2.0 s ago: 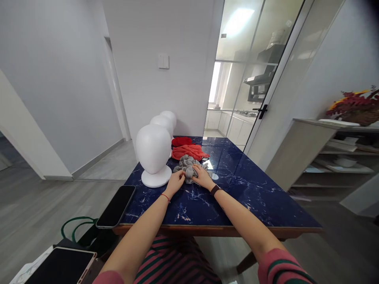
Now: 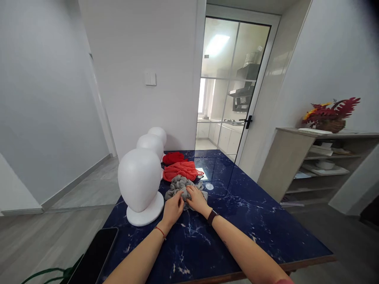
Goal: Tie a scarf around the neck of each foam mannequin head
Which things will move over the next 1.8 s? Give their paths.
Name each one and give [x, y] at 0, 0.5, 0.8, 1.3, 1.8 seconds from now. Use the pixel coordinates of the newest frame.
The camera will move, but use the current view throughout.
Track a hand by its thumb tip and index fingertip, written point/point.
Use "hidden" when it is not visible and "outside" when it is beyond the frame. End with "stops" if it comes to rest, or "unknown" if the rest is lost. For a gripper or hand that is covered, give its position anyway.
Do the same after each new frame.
grey scarf: [183, 189] [183, 189] [185, 192] [184, 196] [183, 197]
left hand: [181, 199]/[184, 193] [181, 201]/[185, 196] [176, 202]/[180, 196] [170, 207]/[174, 202] [171, 210]/[176, 207]
right hand: [188, 199]/[184, 191] [190, 203]/[184, 194] [192, 205]/[186, 195] stops

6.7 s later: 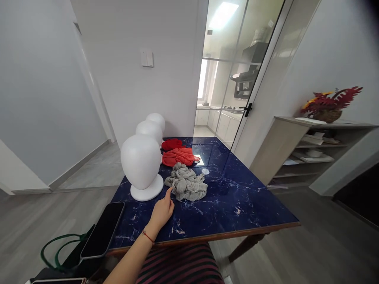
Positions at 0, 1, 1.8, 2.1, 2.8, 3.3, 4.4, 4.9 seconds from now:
grey scarf: [187, 183] [187, 183] [209, 168] [211, 170] [220, 169] [225, 184] [218, 214] [216, 209]
white foam mannequin head: [142, 165] [142, 165] [146, 164] [148, 164] [187, 161] [183, 156] stops

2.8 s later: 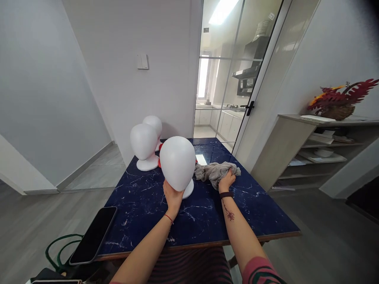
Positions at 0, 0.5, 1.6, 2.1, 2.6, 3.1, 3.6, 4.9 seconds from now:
grey scarf: [216, 173] [218, 189] [202, 225] [199, 221] [195, 215] [214, 195] [185, 211] [193, 223]
right hand: [229, 168]/[224, 166] [236, 187]/[231, 186] [165, 274]/[156, 257] [193, 224]/[199, 200] [224, 160]/[221, 157] [249, 119]/[242, 118] [210, 197]/[206, 190] [193, 204]/[187, 187]

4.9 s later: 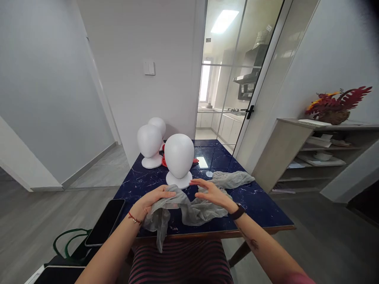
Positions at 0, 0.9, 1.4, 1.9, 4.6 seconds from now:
grey scarf: [195, 208] [183, 139] [204, 169] [205, 182] [192, 185]
left hand: [176, 195]/[177, 195] [144, 151]/[140, 150] [154, 161]/[156, 154] [175, 181]/[176, 181] [178, 184]/[182, 182]
right hand: [195, 195]/[190, 181] [227, 137]/[226, 146] [199, 147]/[200, 150] [196, 174]/[193, 178] [186, 143]/[191, 143]

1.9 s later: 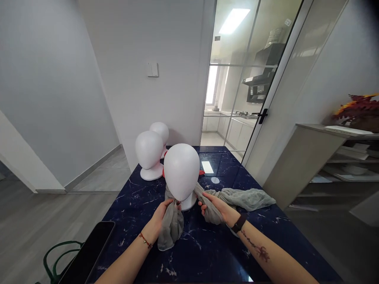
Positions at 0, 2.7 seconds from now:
grey scarf: [213, 205] [197, 208]
right hand: [202, 193]/[198, 198] [190, 154]/[197, 154]

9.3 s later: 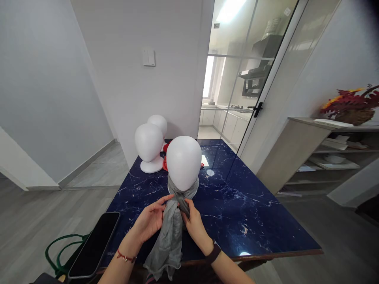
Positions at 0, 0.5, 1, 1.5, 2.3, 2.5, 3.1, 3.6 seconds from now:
grey scarf: [174, 219] [177, 211] [177, 206] [180, 206] [183, 201] stops
left hand: [166, 210]/[173, 198] [174, 205]/[182, 198] [171, 206]/[182, 200] [172, 206]/[184, 194] [174, 200]/[173, 195] [179, 203]/[177, 195] [174, 201]/[170, 197] [173, 200]/[170, 200]
right hand: [184, 211]/[182, 202] [185, 217]/[178, 207] [182, 214]/[177, 210] [188, 213]/[182, 204] [180, 198]/[177, 199] [180, 196]/[178, 200] [182, 199]/[180, 196] [183, 194]/[185, 201]

